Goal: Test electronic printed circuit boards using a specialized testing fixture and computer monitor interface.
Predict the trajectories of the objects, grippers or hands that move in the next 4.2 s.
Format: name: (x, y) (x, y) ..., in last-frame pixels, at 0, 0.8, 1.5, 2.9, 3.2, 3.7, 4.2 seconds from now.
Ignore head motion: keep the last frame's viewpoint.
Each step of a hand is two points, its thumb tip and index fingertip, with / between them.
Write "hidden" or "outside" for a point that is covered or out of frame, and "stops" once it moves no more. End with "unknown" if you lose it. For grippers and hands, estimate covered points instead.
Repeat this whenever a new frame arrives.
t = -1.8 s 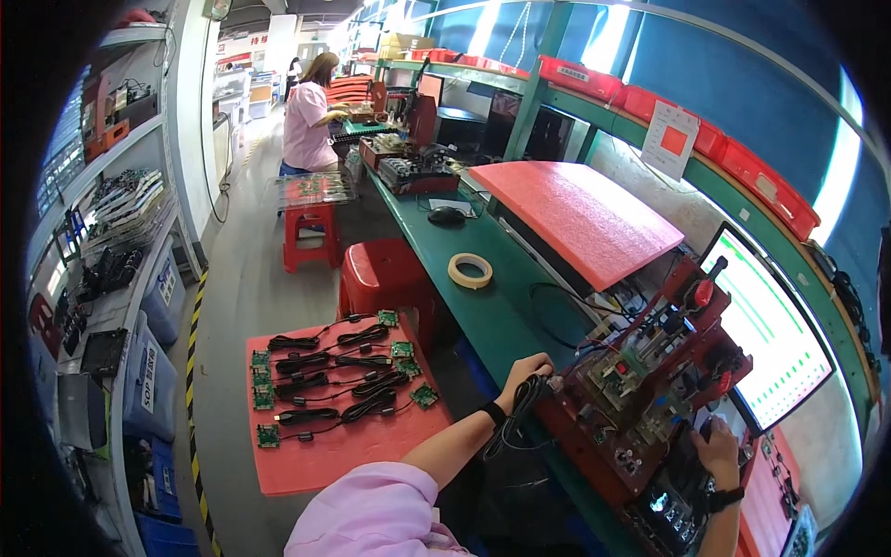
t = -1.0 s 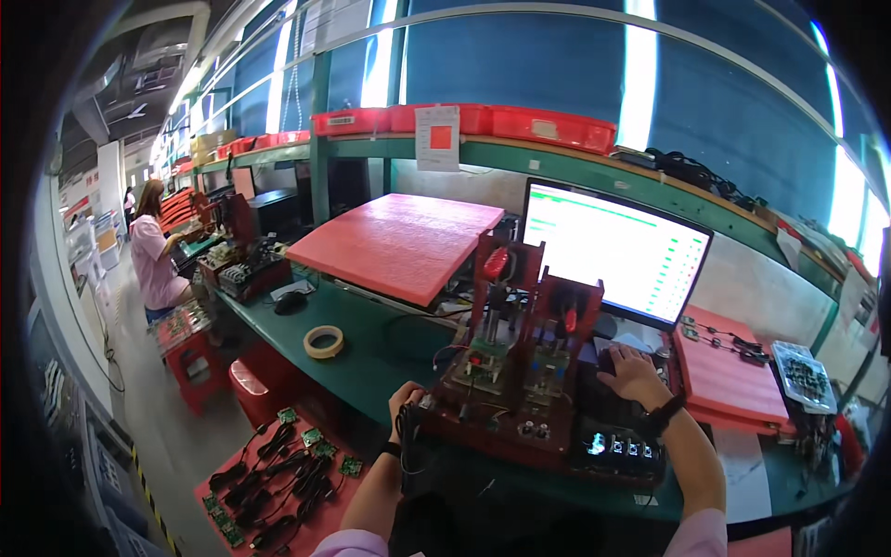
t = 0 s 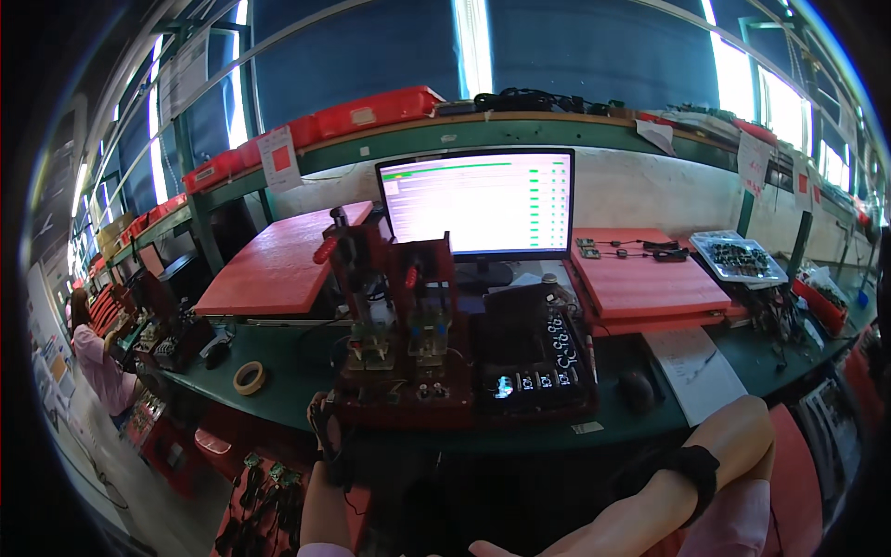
bundled black USB cable: (324, 429) (303, 442) (318, 460) (336, 455) stops
large red toggle clamp handle: (324, 251) (324, 251) (324, 251) (324, 251) (315, 232) (302, 205) (318, 255)
left hand: (327, 400)/(331, 398) (296, 411)/(305, 397) (321, 408)/(327, 405) (334, 408)/(341, 410) stops
right hand: outside (548, 503)/(522, 495) (549, 366)/(533, 353) (399, 303)/(408, 297) (325, 287)/(319, 270) (274, 207)/(291, 218) (305, 271)/(313, 269)

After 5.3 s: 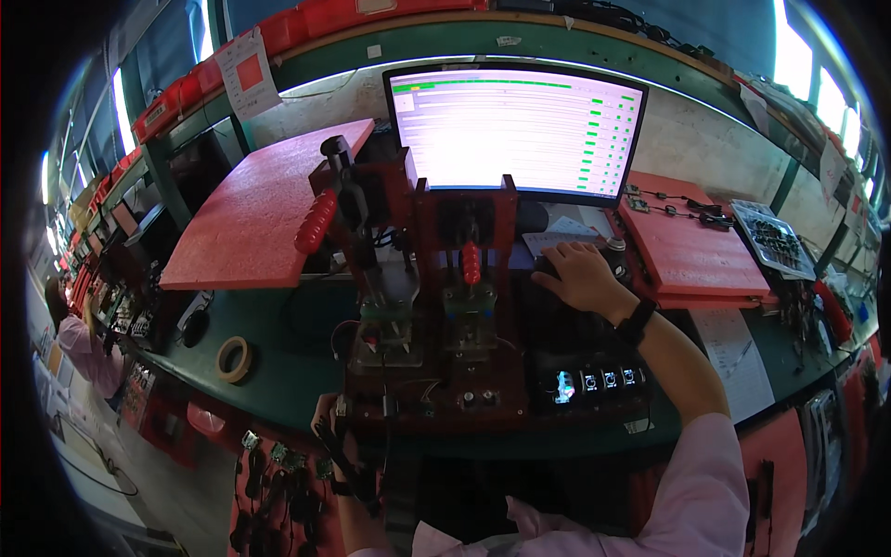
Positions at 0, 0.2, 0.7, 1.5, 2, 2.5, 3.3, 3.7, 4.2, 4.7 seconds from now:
bundled black USB cable: (341, 457) (342, 456) (340, 460) (337, 460) (335, 460) (341, 462) (342, 483) (353, 476) (349, 475) (346, 469)
black throttle lever: (575, 265) (575, 261) (578, 279) (584, 286) (583, 285) (566, 267) (576, 278) stops
left hand: (335, 404)/(342, 401) (336, 401)/(343, 399) (336, 403)/(342, 402) (334, 404)/(340, 402) (333, 409)/(334, 401) (330, 408)/(335, 403) (322, 441)/(331, 444) (329, 431)/(341, 442) (327, 420)/(338, 438) (321, 410)/(336, 432)
right hand: (536, 277)/(550, 253) (535, 272)/(554, 254) (561, 353)/(573, 297) (552, 366)/(569, 318) (551, 360)/(563, 312) (545, 300)/(543, 251) (449, 498)/(441, 481) (476, 486)/(470, 472) (514, 480)/(508, 470) (552, 361)/(552, 354)

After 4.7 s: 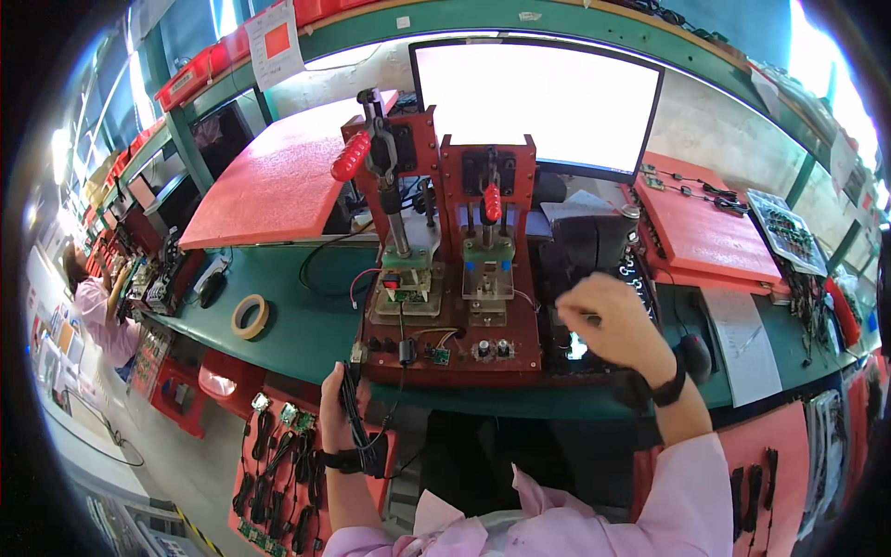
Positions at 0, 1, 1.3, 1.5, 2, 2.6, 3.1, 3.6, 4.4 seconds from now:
left hand: (336, 361)/(349, 383) (336, 339)/(339, 339) (348, 325)/(352, 326) (350, 331)/(354, 335) stops
right hand: (567, 315)/(567, 308) (573, 327)/(571, 273) (560, 277)/(557, 232) (566, 237)/(576, 205) (599, 356)/(592, 288) (564, 256)/(572, 211) (555, 244)/(571, 214) (628, 262)/(626, 252) (627, 267)/(628, 264)

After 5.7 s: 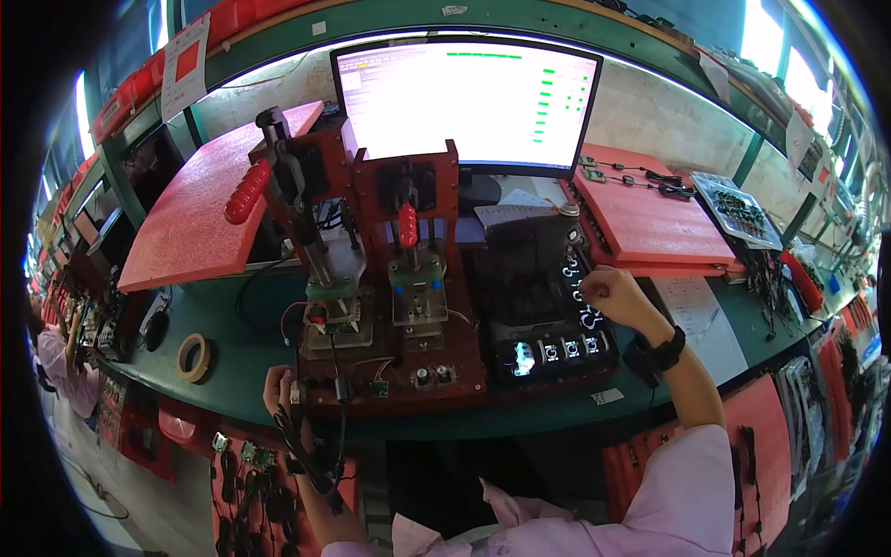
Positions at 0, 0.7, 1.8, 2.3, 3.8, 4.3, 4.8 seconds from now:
right hand: (587, 298)/(583, 286) (577, 289)/(578, 283) (583, 302)/(583, 294) (576, 311)/(575, 305) (594, 323)/(591, 314) (585, 315)/(596, 317) (600, 339)/(597, 334)

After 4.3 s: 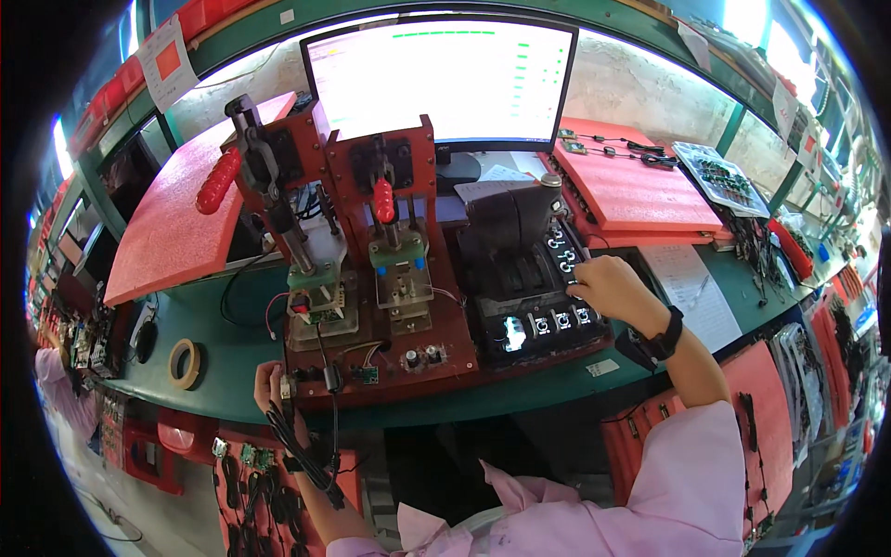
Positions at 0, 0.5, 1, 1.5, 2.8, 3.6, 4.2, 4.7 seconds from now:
right hand: (575, 286)/(586, 288) (592, 310)/(588, 305) (580, 316)/(583, 309) (553, 322)/(555, 315) (512, 331)/(503, 321) (504, 336)/(505, 321) (506, 335)/(500, 328) (457, 349)/(444, 332)

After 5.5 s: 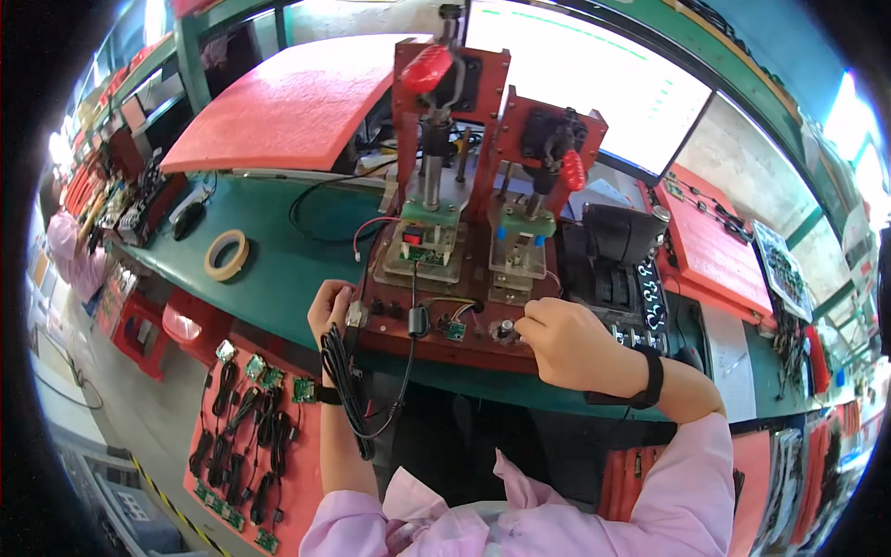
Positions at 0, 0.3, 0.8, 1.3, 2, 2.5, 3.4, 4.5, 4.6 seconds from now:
bundled black USB cable: (343, 383) (347, 380) (353, 375) (349, 375) (349, 373) (349, 373) (354, 369) (346, 367) (346, 368)
right hand: (529, 343)/(527, 335) (536, 335)/(537, 329) (534, 334)/(535, 326) (518, 335)/(515, 325) (517, 336)/(518, 331) (517, 330)/(512, 323) (495, 360)/(492, 344) (477, 363)/(467, 340) (479, 363)/(468, 338)

